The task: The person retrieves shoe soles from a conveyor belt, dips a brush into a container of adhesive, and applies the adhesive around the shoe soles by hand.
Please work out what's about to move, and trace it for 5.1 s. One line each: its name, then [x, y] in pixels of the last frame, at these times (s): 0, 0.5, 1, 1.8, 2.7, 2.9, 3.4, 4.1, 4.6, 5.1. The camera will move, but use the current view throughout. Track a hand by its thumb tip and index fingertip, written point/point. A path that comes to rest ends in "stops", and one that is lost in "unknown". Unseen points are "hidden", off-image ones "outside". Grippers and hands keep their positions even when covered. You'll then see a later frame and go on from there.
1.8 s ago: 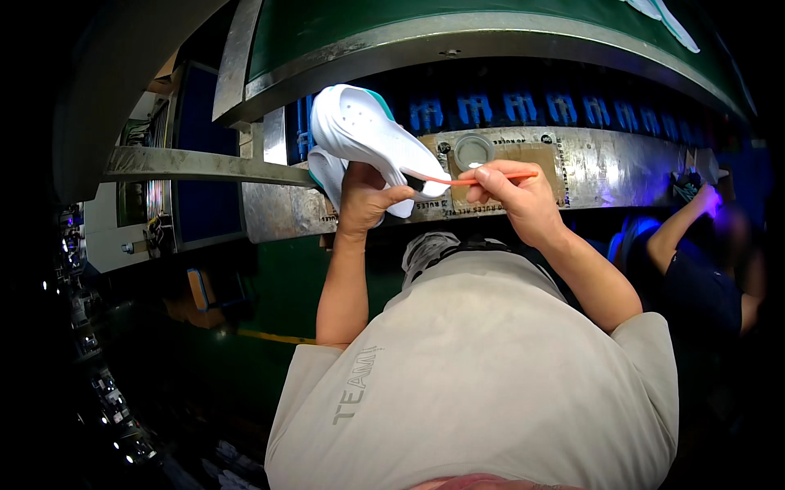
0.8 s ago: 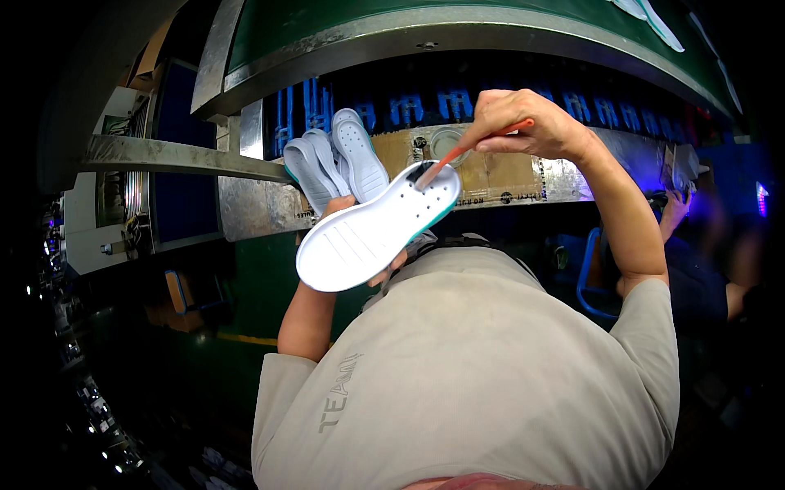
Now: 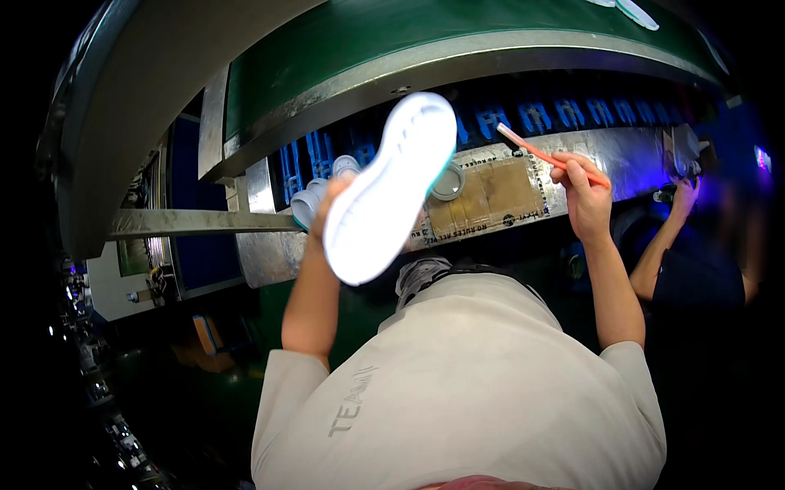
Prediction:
orange-handled brush: [548, 158] [511, 201] [461, 180] [469, 164] [430, 189] [428, 228] [414, 231] [464, 192] [472, 195] [453, 181]
white and teal shoe sole: [303, 209] [303, 209] [314, 232] [371, 248] [364, 233] [330, 216] [323, 209] [260, 99] hidden hidden
white and teal shoe sole: [346, 167] [346, 167] [346, 167] [346, 167] [346, 167] [346, 167] [346, 167] [346, 167] [346, 167] [355, 203]
left hand: [341, 164]/[408, 161] [356, 108]/[375, 104] [325, 219]/[308, 228] [349, 254]/[380, 213] [345, 220]/[382, 199] [307, 212]/[343, 184] [321, 216]/[312, 183] [220, 98]/[252, 68] [311, 160]/[309, 163] [359, 208]/[345, 208]
right hand: [565, 164]/[551, 156] [526, 202]/[516, 197] [465, 180]/[464, 175] [474, 165]/[473, 163] [440, 196]/[430, 187] [441, 234]/[429, 225] [419, 222]/[411, 235] [486, 188]/[467, 188] [478, 193]/[472, 192] [454, 180]/[456, 176]

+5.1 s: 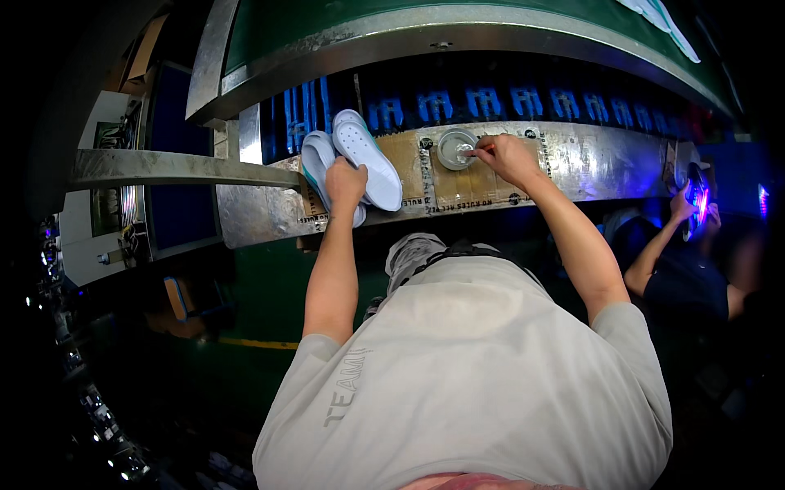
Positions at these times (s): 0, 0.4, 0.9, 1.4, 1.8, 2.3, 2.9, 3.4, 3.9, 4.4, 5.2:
orange-handled brush: [476, 152] [481, 150] [441, 164] [453, 203] [450, 159] [466, 157] [471, 153] [537, 140] [517, 172] [488, 161] [469, 140]
white and teal shoe sole: [368, 160] [376, 191] [386, 182] [345, 151] [386, 159] [379, 209] [370, 231] [399, 198] hidden hidden hidden
white and teal shoe sole: [320, 165] [320, 165] [320, 165] [320, 165] [320, 165] [320, 165] [320, 165] [320, 165] [320, 165] [324, 183] [355, 208]
left hand: [363, 168]/[347, 166] [346, 193]/[386, 174] [372, 201]/[402, 166] [367, 187]/[360, 132] [407, 206]/[389, 143] [335, 193]/[400, 189] [330, 211]/[398, 216] [351, 172]/[410, 176] outside [329, 171]/[309, 183] [326, 210]/[355, 174]
right hand: [478, 152]/[479, 148] [484, 151]/[483, 147] [451, 168]/[442, 158] [459, 199]/[454, 202] [461, 147]/[442, 160] [474, 163]/[462, 151] [481, 162]/[472, 149] [549, 147]/[533, 143] [538, 175]/[525, 167] [500, 161]/[492, 159] [469, 144]/[470, 139]

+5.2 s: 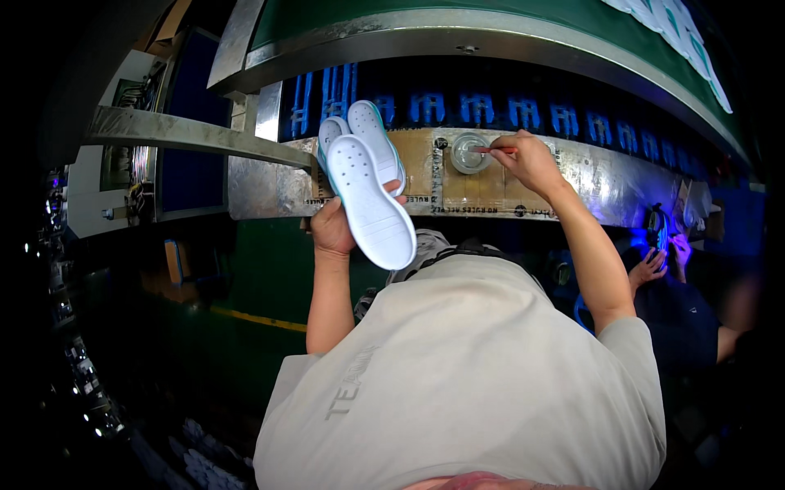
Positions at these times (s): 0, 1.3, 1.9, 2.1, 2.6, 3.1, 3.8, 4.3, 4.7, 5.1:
orange-handled brush: [493, 149] [451, 170] [427, 211] [415, 187] [499, 157] [499, 168] [485, 149] [473, 142] [450, 142] [453, 148]
white and teal shoe sole: [369, 202] [376, 191] [328, 173] [336, 168] [313, 32] hidden hidden hidden hidden hidden
white and teal shoe sole: [332, 134] [332, 134] [332, 134] [332, 134] [332, 134] [332, 134] [332, 178] [363, 199] [377, 222] [381, 179]
left hand: [339, 199]/[373, 166] [346, 169]/[379, 143] [326, 183]/[321, 134] [339, 188]/[336, 140] [271, 20]/outside [312, 88]/[304, 93] [322, 173]/[327, 165] [332, 185]/[382, 179] [355, 187]/[408, 205] [354, 164]/[395, 150]
right hand: [492, 153]/[494, 148] [463, 175]/[454, 162] [435, 197]/[425, 211] [429, 171]/[413, 190] [523, 158]/[502, 154] [509, 166]/[500, 166] [481, 152]/[483, 149] [484, 145]/[475, 138] [457, 153]/[444, 145] [465, 155]/[456, 145]

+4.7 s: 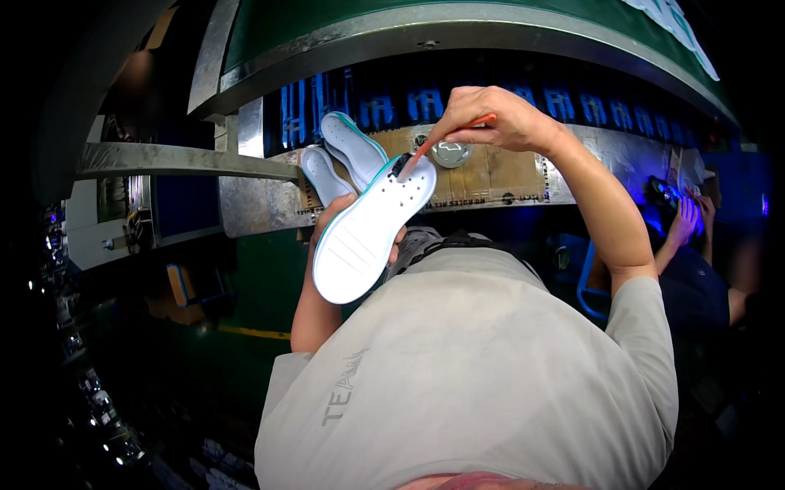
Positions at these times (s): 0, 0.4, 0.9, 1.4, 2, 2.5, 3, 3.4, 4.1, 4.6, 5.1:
orange-handled brush: [439, 137] [443, 143] [454, 199] [412, 162] [488, 143] [470, 142] [460, 141] [455, 144] [429, 165] [419, 171] [407, 178]
white and teal shoe sole: [372, 228] [371, 183] [329, 149] [332, 156] hidden hidden hidden hidden hidden hidden hidden
white and teal shoe sole: [356, 148] [356, 148] [356, 148] [356, 148] [356, 148] [348, 148] [360, 159] [365, 192] [335, 158] [339, 147] [352, 200]
left hand: [347, 194]/[403, 207] [343, 171]/[384, 151] [309, 157]/[318, 117] [346, 182]/[322, 137] outside [351, 148]/[341, 157] [364, 167]/[358, 168] [348, 199]/[381, 182] [339, 187]/[372, 141] [358, 182]/[362, 136] [336, 178]/[385, 183]
right hand: [447, 147]/[433, 141] [456, 149]/[445, 139] [460, 199]/[454, 199] [427, 148]/[409, 164] [510, 144]/[493, 140] [473, 141]/[471, 138] [458, 143]/[461, 140] [457, 147]/[459, 143] [440, 174]/[431, 164] [422, 163]/[413, 180] [416, 186]/[400, 179]

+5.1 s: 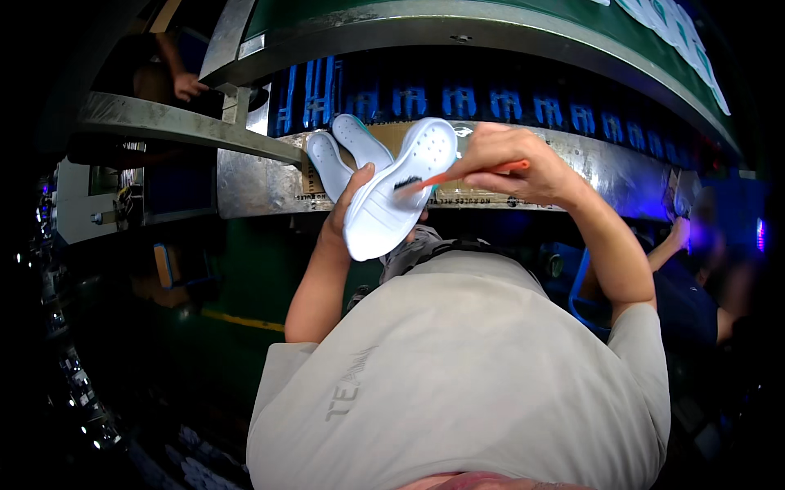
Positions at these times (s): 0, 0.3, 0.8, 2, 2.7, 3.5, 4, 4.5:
orange-handled brush: [460, 174] [462, 154] [490, 146] [522, 170] [451, 157] [433, 144] [439, 203] [417, 166]
white and teal shoe sole: [399, 190] [400, 217] [399, 192] hidden hidden hidden hidden hidden
white and teal shoe sole: [329, 164] [329, 164] [329, 164] [339, 164] [349, 193] [359, 190] [330, 142] [350, 138]
left hand: [370, 165]/[421, 176] [379, 178]/[430, 203] [375, 172]/[423, 170] [355, 138]/[339, 148] [342, 198]/[360, 172] [333, 178]/[375, 161] [305, 151]/[329, 119] [342, 160]/[328, 117]
right hand: [469, 184]/[453, 173] [476, 166]/[457, 156] [497, 145]/[492, 141] [535, 169]/[525, 166] [464, 161]/[453, 148] [441, 153]/[431, 143] [445, 209]/[439, 202] [434, 152]/[415, 169]

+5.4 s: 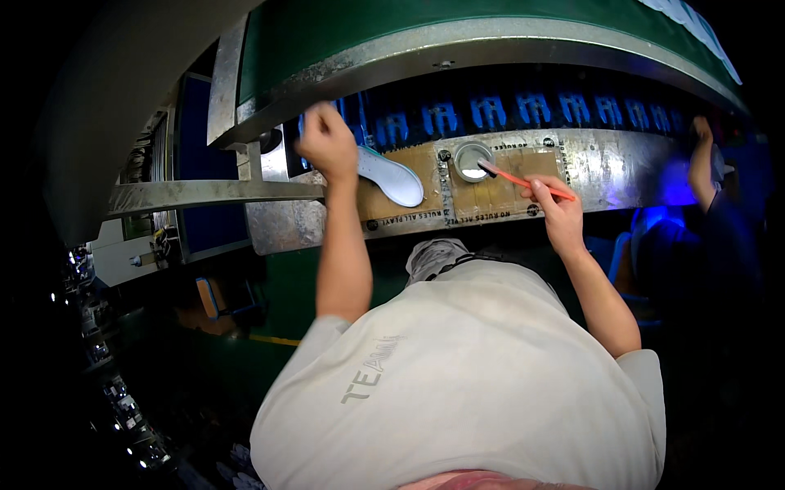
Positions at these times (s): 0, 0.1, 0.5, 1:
orange-handled brush: [525, 184] [517, 180] [489, 160] [489, 159]
left hand: [326, 107]/[330, 111] [368, 153]/[358, 161] [387, 185]/[376, 190] [382, 202]/[373, 201]
right hand: [534, 182]/[524, 180] [526, 178]/[520, 178] [487, 161]/[490, 157] [486, 161]/[488, 156]

